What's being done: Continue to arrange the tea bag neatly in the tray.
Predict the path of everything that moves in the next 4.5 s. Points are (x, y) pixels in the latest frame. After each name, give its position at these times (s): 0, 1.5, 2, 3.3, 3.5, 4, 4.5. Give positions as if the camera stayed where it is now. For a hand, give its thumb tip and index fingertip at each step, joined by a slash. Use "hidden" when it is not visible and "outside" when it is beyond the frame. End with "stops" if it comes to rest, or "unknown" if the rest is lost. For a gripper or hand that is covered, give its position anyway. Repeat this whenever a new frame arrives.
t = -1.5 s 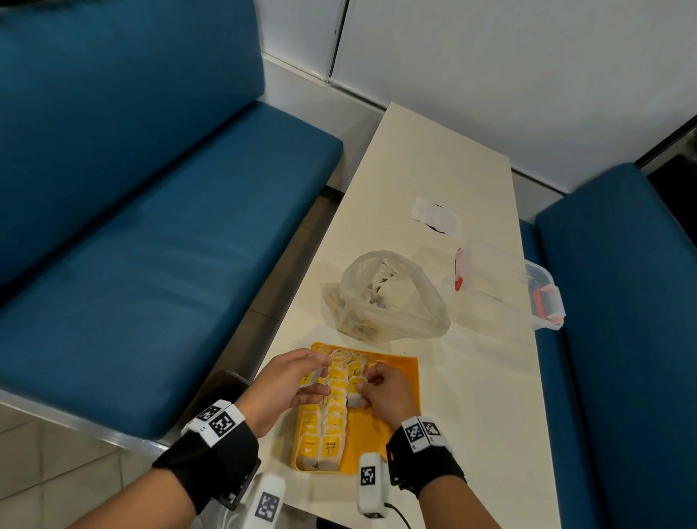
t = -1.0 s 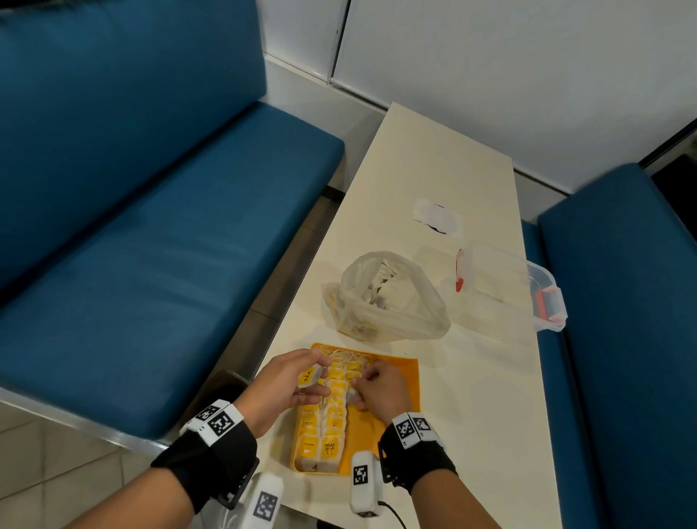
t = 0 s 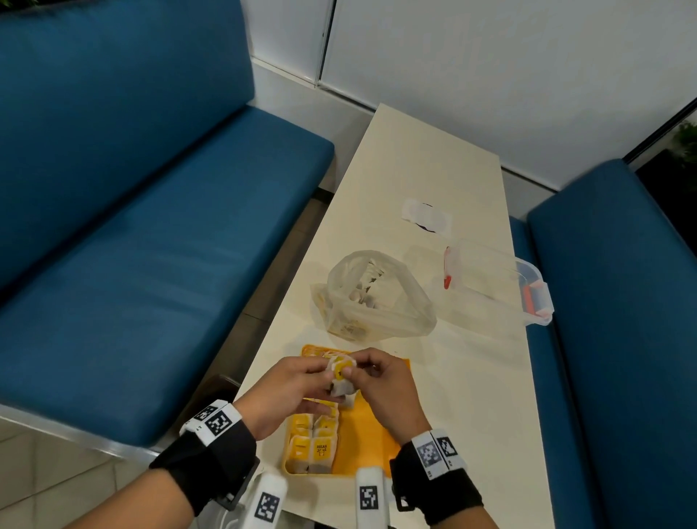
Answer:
tea bag with yellow tag: (342, 373) (348, 403) (346, 398) (347, 389) (347, 389) (347, 389) hidden
tea bag with yellow tag: hidden (320, 362) (318, 361) (356, 401) (352, 418) (348, 410) (348, 409)
left hand: (335, 370)/(348, 369) (314, 363)/(318, 363) (313, 361)/(317, 364) (304, 372)/(295, 341) (303, 377)/(302, 345) (304, 378)/(304, 345) (346, 280)/(330, 273)
right hand: (346, 369)/(344, 364) (348, 405)/(354, 406) (348, 393)/(355, 393) (367, 395)/(369, 396) (362, 412)/(358, 410) (352, 403)/(355, 401) (418, 329)/(435, 327)

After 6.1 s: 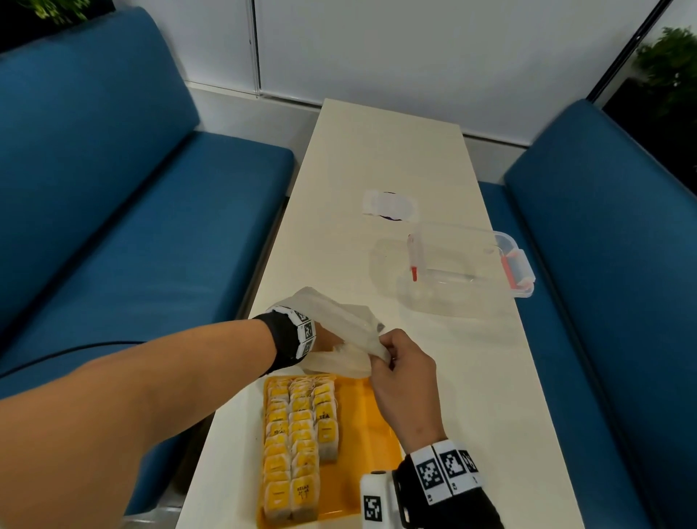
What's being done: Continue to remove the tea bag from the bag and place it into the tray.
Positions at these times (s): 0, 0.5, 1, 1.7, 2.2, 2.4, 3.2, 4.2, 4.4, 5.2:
translucent plastic bag: (340, 333) (339, 329) (347, 328) (342, 314) (332, 324) stops
bunch of tea bags: hidden hidden hidden (292, 329) (276, 387) (275, 397) (259, 406) (266, 409) stops
tea bag with yellow tag: hidden hidden hidden hidden hidden hidden (318, 443) (324, 455) (324, 461) (318, 452)
right hand: (375, 354)/(372, 354) (372, 349)/(368, 350) (390, 329)/(386, 335) (351, 359)/(370, 321) (290, 398)/(282, 384) (293, 396)/(284, 387) (336, 429)/(334, 425) (339, 443)/(327, 438) (333, 442)/(335, 433) (317, 449)/(321, 442)

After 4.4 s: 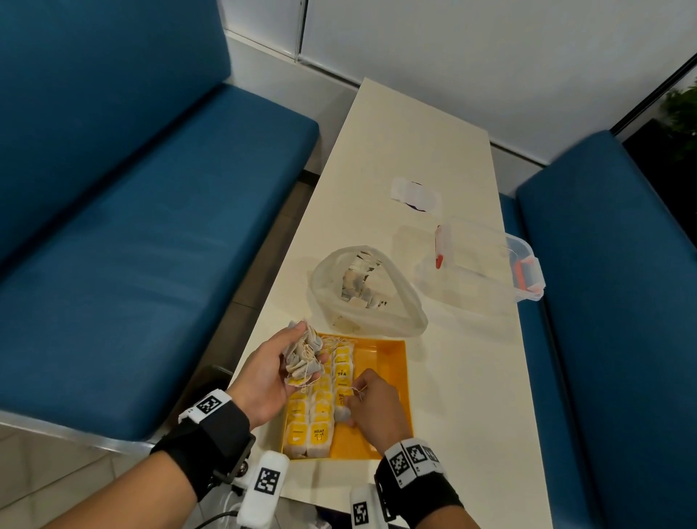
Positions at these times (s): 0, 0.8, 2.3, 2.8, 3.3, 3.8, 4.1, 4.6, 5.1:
bunch of tea bags: (304, 357) (303, 355) (318, 363) (317, 350) (311, 347) (296, 336) stops
tea bag with yellow tag: hidden hidden hidden (338, 377) (344, 371) (355, 381) (351, 416) (345, 415) (343, 411)
left hand: (305, 322)/(318, 330) (306, 324)/(317, 333) (325, 335)/(342, 348) (342, 362)/(337, 346) (331, 357)/(329, 336) (315, 342)/(313, 324) (314, 343)/(312, 324) (317, 349)/(315, 332) (318, 347)/(317, 330)
right hand: (349, 398)/(352, 390) (334, 401)/(340, 395) (340, 367)/(336, 365) (339, 376)/(349, 364) (353, 364)/(355, 361) (366, 372)/(364, 371) (359, 400)/(359, 401) (347, 415)/(347, 406) (352, 408)/(351, 401)

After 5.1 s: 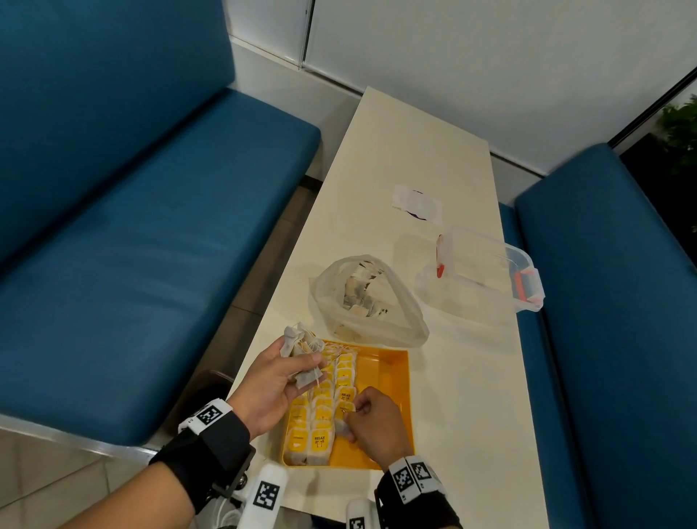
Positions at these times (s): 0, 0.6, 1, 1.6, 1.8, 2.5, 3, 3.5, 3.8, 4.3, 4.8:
bunch of tea bags: (302, 348) (306, 343) (300, 340) (296, 338) (295, 337) (293, 332) (289, 326) (284, 325) (281, 328) (292, 339) (294, 345)
tea bag with yellow tag: hidden (314, 382) (318, 379) (326, 378) (323, 381) (335, 376) (330, 384) (335, 395) (354, 391) (348, 432) (344, 427)
left hand: (320, 356)/(319, 337) (324, 350)/(324, 336) (321, 348)/(319, 334) (316, 343)/(313, 332) (316, 341)/(314, 330) (314, 339)/(313, 327) (313, 334)/(311, 319) (306, 332)/(304, 317) (302, 336)/(301, 321) (312, 345)/(311, 329) (315, 356)/(312, 338)
right hand: (352, 416)/(352, 409) (331, 383)/(339, 376) (329, 388)/(337, 378) (331, 388)/(339, 382) (328, 372)/(335, 380) (334, 377)/(346, 379) (337, 384)/(339, 382) (332, 392)/(335, 392) (353, 389)/(357, 390) (350, 425)/(353, 424) (343, 420)/(351, 419)

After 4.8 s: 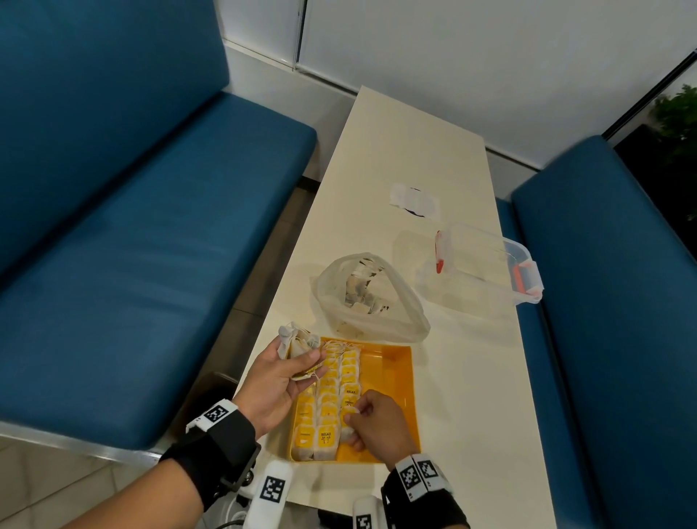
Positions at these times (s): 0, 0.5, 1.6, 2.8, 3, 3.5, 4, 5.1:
bunch of tea bags: (298, 344) (298, 342) (297, 334) (310, 365) (311, 364) (313, 365) (333, 377) (330, 380)
tea bag with yellow tag: hidden hidden (343, 375) (349, 437) (350, 436) (350, 430) (356, 435) (356, 435)
left hand: (319, 353)/(315, 336) (317, 351)/(315, 334) (315, 343)/(313, 328) (330, 382)/(326, 360) (331, 383)/(327, 360) (332, 386)/(327, 363) (345, 372)/(348, 366) (354, 385)/(348, 376)
right hand: (348, 416)/(357, 414) (347, 406)/(357, 400) (347, 382)/(353, 381) (353, 431)/(359, 425) (355, 426)/(360, 420) (352, 421)/(357, 416) (345, 389)/(350, 380) (385, 390)/(395, 399)

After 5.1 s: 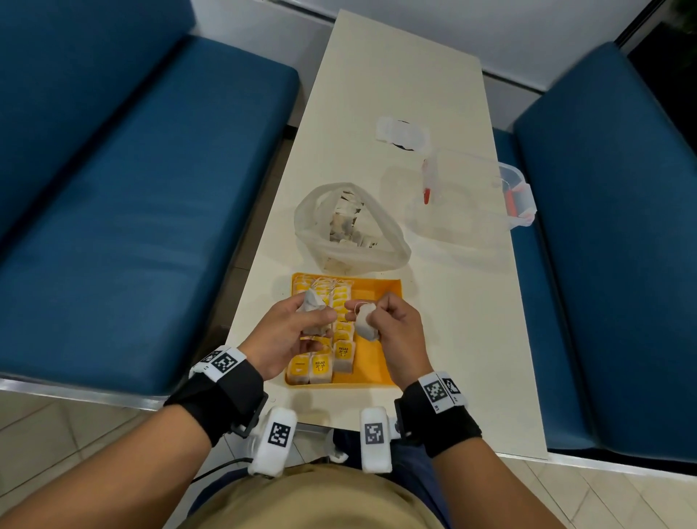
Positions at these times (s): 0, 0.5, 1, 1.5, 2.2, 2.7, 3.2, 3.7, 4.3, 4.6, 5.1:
tea bag with yellow tag: (366, 321) (351, 328) (345, 325) (347, 357) (344, 366) stops
tea bag with yellow tag: hidden hidden hidden hidden hidden hidden hidden (326, 328) (337, 310) (321, 318) (336, 321)
left hand: (337, 311)/(332, 305) (337, 308)/(341, 307) (339, 321)/(335, 319) (325, 314)/(324, 312) (325, 313)/(325, 312) (328, 314)/(326, 313) (335, 327)/(334, 326) (349, 352)/(344, 330) (327, 306)/(325, 308) (338, 320)/(333, 317) (337, 326)/(339, 301)
right hand: (368, 315)/(377, 321) (348, 322)/(344, 312) (344, 329)/(346, 321) (354, 352)/(357, 351) (343, 373)/(354, 353) (340, 366)/(352, 344) (353, 323)/(348, 300) (342, 332)/(322, 322) (340, 326)/(342, 305) (337, 319)/(334, 316) (348, 319)/(351, 318)

